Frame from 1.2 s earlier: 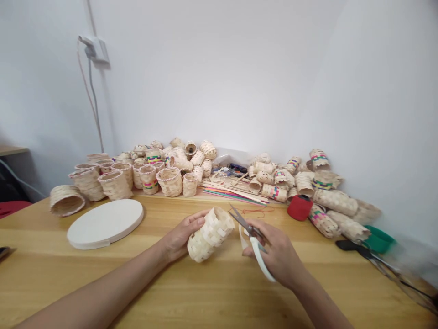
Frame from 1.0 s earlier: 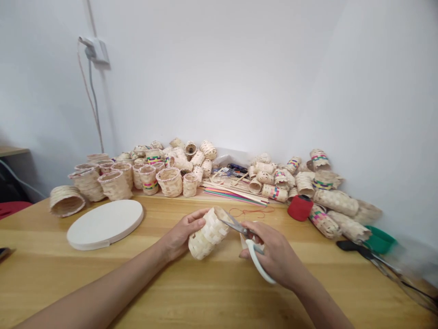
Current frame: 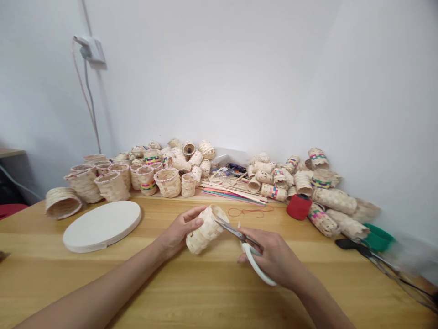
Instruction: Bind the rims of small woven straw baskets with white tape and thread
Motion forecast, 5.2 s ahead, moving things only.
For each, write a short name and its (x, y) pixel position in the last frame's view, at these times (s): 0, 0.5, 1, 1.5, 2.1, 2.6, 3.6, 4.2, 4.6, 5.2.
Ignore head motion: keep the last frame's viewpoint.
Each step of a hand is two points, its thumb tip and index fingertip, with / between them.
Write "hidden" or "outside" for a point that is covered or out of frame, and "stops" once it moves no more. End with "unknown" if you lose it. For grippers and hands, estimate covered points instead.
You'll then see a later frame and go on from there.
small woven straw basket: (206, 230) (204, 227) (190, 206) (197, 208) (196, 210) (206, 216) (213, 216) (221, 227) stops
white-handled scissors: (248, 243) (261, 224) (337, 263) (337, 252) stops
short strip of white tape: (244, 239) (244, 239) (244, 239) (244, 239) (242, 227) (240, 216) stops
left hand: (204, 221)/(209, 208) (202, 214)/(207, 206) (188, 200)/(186, 191) (198, 211)/(194, 191) (194, 206)/(187, 191) (202, 206)/(198, 206) (207, 218)/(208, 204) (218, 240)/(221, 210) (214, 233)/(212, 207) (217, 236)/(217, 215)
right hand: (241, 253)/(235, 234) (256, 231)/(253, 212) (343, 265)/(333, 252) (256, 231)/(259, 228) (247, 216)/(246, 214) (217, 228)/(218, 208) (226, 224)/(220, 213) (233, 231)/(228, 204) (224, 240)/(225, 211) (223, 242)/(230, 218)

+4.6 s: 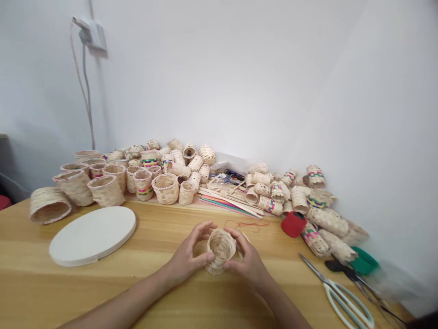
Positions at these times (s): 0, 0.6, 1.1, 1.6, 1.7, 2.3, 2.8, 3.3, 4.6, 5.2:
small woven straw basket: (220, 250) (220, 251) (220, 252) (216, 254) (206, 248) (205, 245) (212, 239) (221, 248) (231, 258) (231, 257)
short strip of white tape: (244, 246) (244, 246) (244, 246) (244, 246) (244, 246) (239, 272) (234, 300) hidden (225, 265) (227, 264)
left hand: (214, 256)/(212, 225) (216, 258)/(216, 234) (216, 259)/(215, 234) (214, 253)/(210, 227) (205, 234)/(204, 219) (203, 229)/(202, 219) (207, 235)/(201, 212) (214, 247)/(209, 240) (223, 261)/(219, 264) (222, 261)/(223, 257)
right hand: (224, 266)/(224, 230) (221, 266)/(229, 237) (220, 265)/(229, 238) (245, 240)/(242, 221) (253, 228)/(250, 220) (235, 242)/(230, 228) (206, 313)/(200, 314) outside (234, 248)/(235, 249) (234, 244)/(227, 229)

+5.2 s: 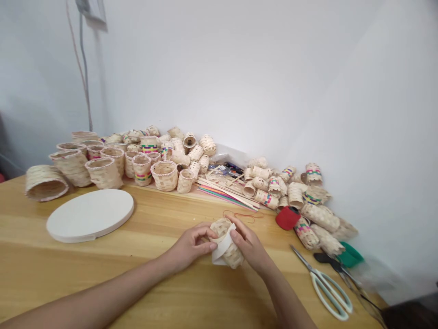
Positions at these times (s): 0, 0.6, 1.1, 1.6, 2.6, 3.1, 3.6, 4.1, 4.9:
small woven straw basket: (227, 243) (229, 238) (229, 237) (230, 240) (233, 254) (219, 260) (216, 262) (215, 263) (218, 257)
short strip of white tape: (222, 248) (222, 250) (214, 241) (217, 235) (228, 255) (218, 267) (215, 263) (215, 260) (212, 253)
left hand: (218, 246)/(218, 242) (220, 240)/(216, 243) (217, 237)/(209, 245) (215, 233)/(208, 241) (209, 224)/(208, 229) (207, 227)/(210, 230) (213, 233)/(215, 233) (215, 234)/(217, 230) (219, 233)/(229, 231)
right hand: (230, 230)/(224, 217) (232, 229)/(232, 213) (232, 229)/(232, 213) (236, 224)/(230, 214) (244, 234)/(228, 226) (229, 254)/(224, 234) (220, 258)/(224, 237) (219, 259)/(222, 239) (214, 252)/(222, 224)

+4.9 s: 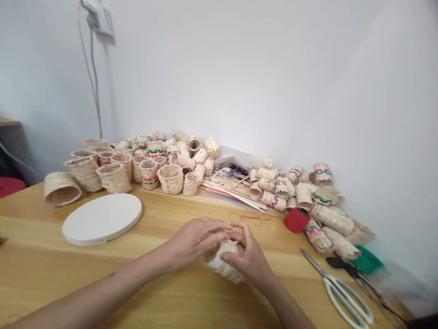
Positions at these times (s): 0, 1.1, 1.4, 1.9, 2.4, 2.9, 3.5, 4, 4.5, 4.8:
small woven straw basket: (225, 260) (229, 240) (228, 236) (232, 241) (230, 239) (223, 237) (219, 235) (218, 230) (230, 254) (223, 258)
short strip of white tape: (220, 257) (229, 236) (229, 236) (241, 223) (239, 223) (227, 232) (224, 232) (220, 228) (231, 247) (226, 248)
left hand: (225, 236)/(236, 235) (224, 239)/(227, 249) (222, 239)/(223, 254) (223, 242)/(226, 254) (221, 238)/(225, 247) (219, 239)/(220, 252) (219, 237)/(216, 251) (226, 239)/(224, 236) (228, 251)/(237, 258) (225, 251)/(235, 236)
right hand: (221, 255)/(229, 227) (231, 244)/(233, 225) (232, 244)/(231, 228) (254, 223)/(253, 227) (250, 226)/(249, 229) (233, 241)/(228, 244) (227, 244)/(220, 243) (230, 246)/(219, 232) (240, 246)/(235, 227) (229, 254)/(226, 242)

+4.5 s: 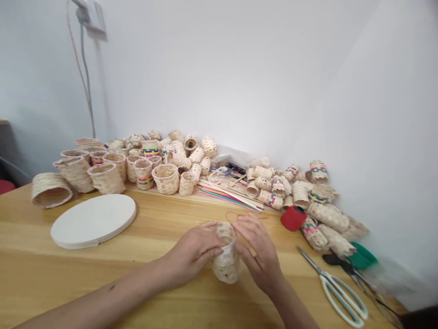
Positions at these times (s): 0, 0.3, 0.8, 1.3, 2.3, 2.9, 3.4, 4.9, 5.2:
small woven straw basket: (225, 254) (218, 258) (231, 249) (219, 252) (216, 231) (216, 240) (219, 244) (212, 235) (213, 237)
short strip of white tape: (227, 247) (222, 248) (230, 240) (220, 243) (214, 239) (233, 218) (234, 219) (216, 234) (216, 234)
left hand: (224, 250)/(232, 257) (221, 251)/(231, 236) (214, 243)/(228, 222) (219, 246)/(225, 220) (221, 246)/(213, 212) (220, 247)/(218, 213) (218, 253)/(215, 210) (217, 233)/(214, 213) (218, 234)/(215, 214)
right hand: (236, 245)/(230, 226) (224, 254)/(221, 242) (234, 241)/(231, 240) (235, 246)/(232, 250) (237, 234)/(232, 237) (258, 216)/(254, 222) (260, 214)/(256, 219) (227, 243)/(226, 250) (225, 244)/(224, 251)

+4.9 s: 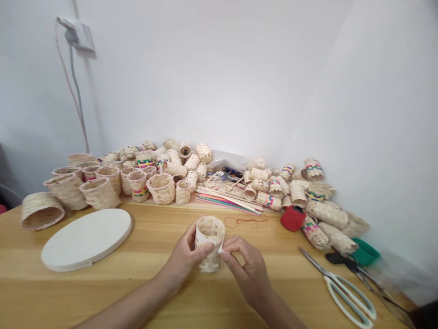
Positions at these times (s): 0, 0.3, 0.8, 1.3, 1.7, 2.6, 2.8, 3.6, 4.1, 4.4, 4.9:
small woven straw basket: (209, 244) (210, 246) (211, 250) (213, 254) (213, 254) (214, 255) (215, 254) (214, 242) (214, 242) (215, 243) (214, 248)
short strip of white tape: (213, 243) (213, 243) (213, 245) (213, 246) (213, 244) (213, 245) (215, 244) (217, 237) (220, 232) (220, 238) (218, 243)
left hand: (214, 242)/(211, 220) (215, 243)/(211, 222) (216, 242)/(212, 225) (217, 245)/(211, 223) (217, 247)/(213, 225) (213, 255)/(218, 227) (204, 231)/(210, 217) (212, 235)/(211, 244) (213, 239)/(209, 250) (214, 242)/(210, 253) (217, 246)/(214, 257)
right hand: (223, 252)/(223, 259) (222, 253)/(221, 260) (224, 254)/(221, 261) (224, 251)/(222, 260) (224, 252)/(221, 244) (226, 247)/(222, 247) (228, 245)/(224, 245) (233, 241)/(230, 232) (238, 238)/(235, 240) (231, 244)/(229, 251) (221, 249)/(219, 256)

